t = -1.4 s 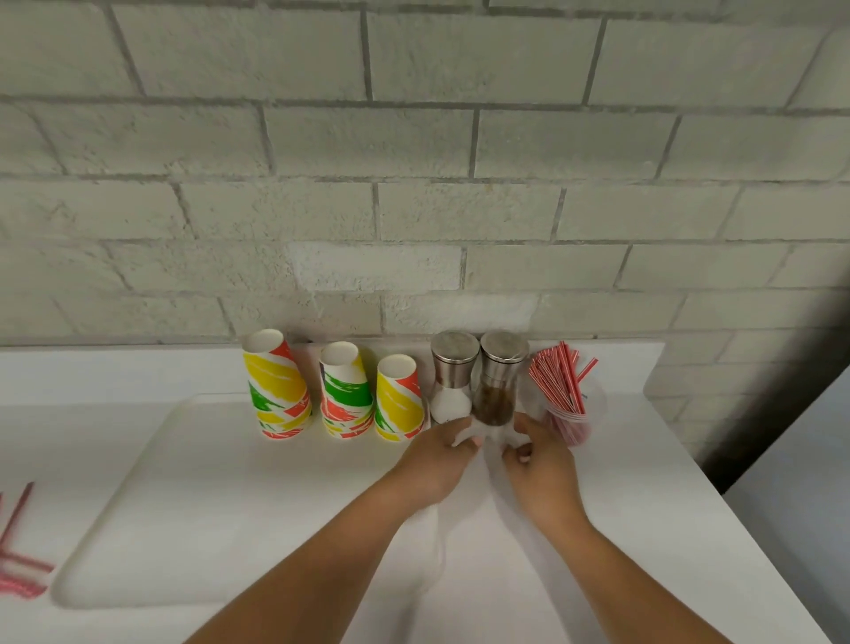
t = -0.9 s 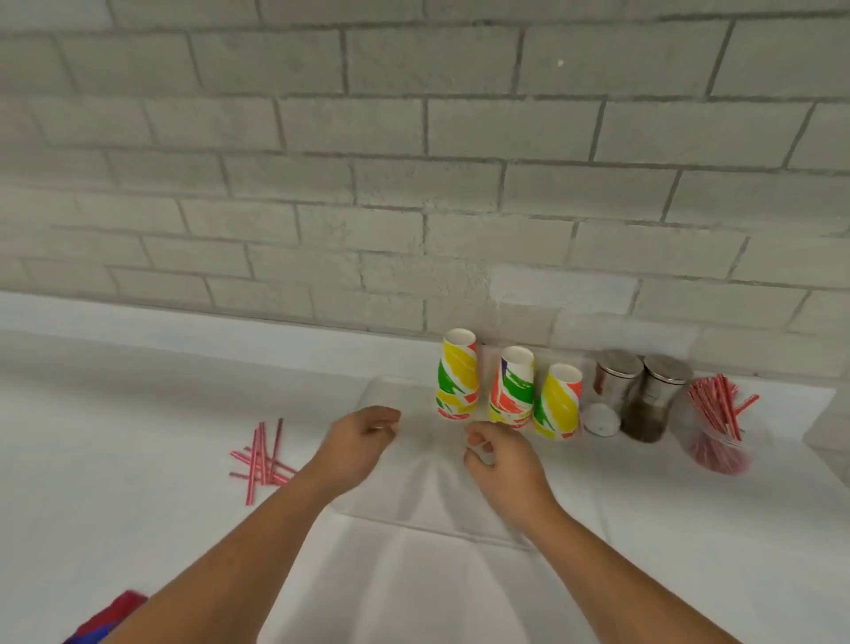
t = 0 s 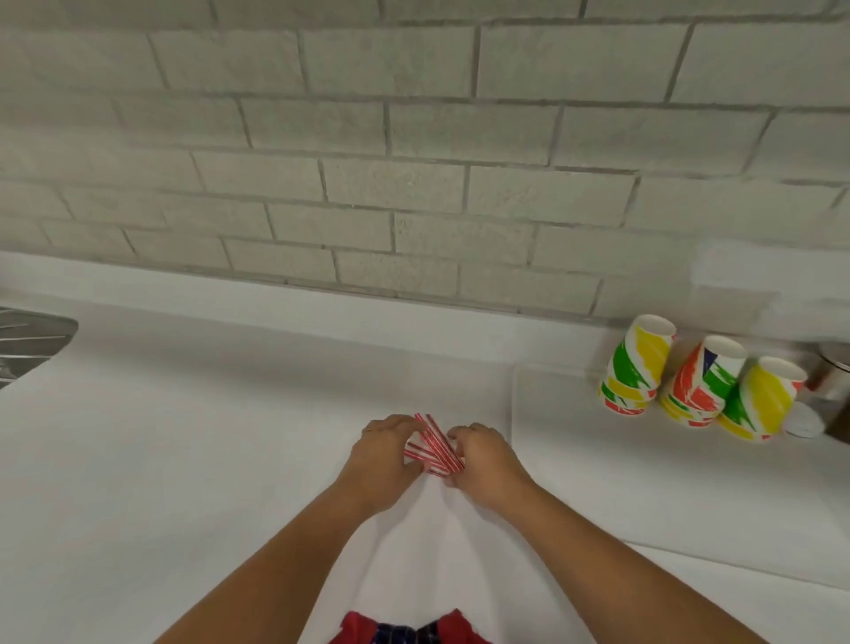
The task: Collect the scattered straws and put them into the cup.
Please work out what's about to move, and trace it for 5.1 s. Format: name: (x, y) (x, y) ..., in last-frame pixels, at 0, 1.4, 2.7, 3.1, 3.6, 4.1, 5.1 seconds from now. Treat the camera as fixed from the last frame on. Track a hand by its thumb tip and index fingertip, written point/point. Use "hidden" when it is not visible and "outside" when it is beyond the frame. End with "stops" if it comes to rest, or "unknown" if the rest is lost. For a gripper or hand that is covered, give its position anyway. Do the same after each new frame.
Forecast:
bunch of red striped straws: (434, 449) (439, 470) (442, 430) (450, 426) (458, 450) (463, 455) (845, 468)
left hand: (425, 458)/(426, 418) (433, 467)/(428, 460) (463, 434)/(468, 431) (468, 436)/(472, 445) (474, 448)/(479, 449) (480, 447)/(485, 454) outside
right hand: (442, 478)/(445, 441) (469, 477)/(455, 466) (444, 450)/(422, 449) (448, 471)/(446, 471) (445, 481)/(447, 469) (463, 481)/(460, 475) outside

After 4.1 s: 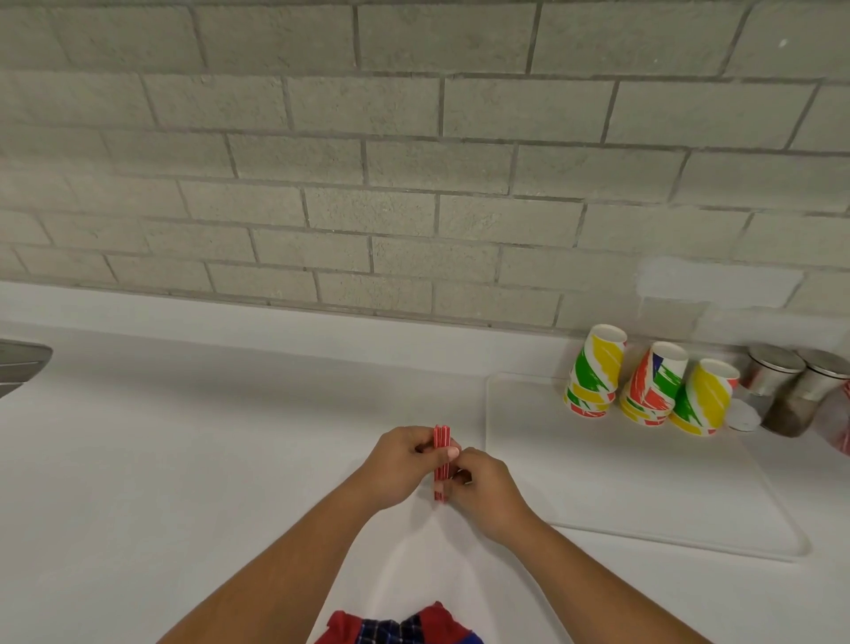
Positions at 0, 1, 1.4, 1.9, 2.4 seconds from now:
bunch of red striped straws: (441, 461) (819, 455) outside outside outside
left hand: (455, 448)/(461, 454) outside outside outside outside
right hand: (441, 482)/(438, 477) (801, 476)/(800, 479) outside outside outside

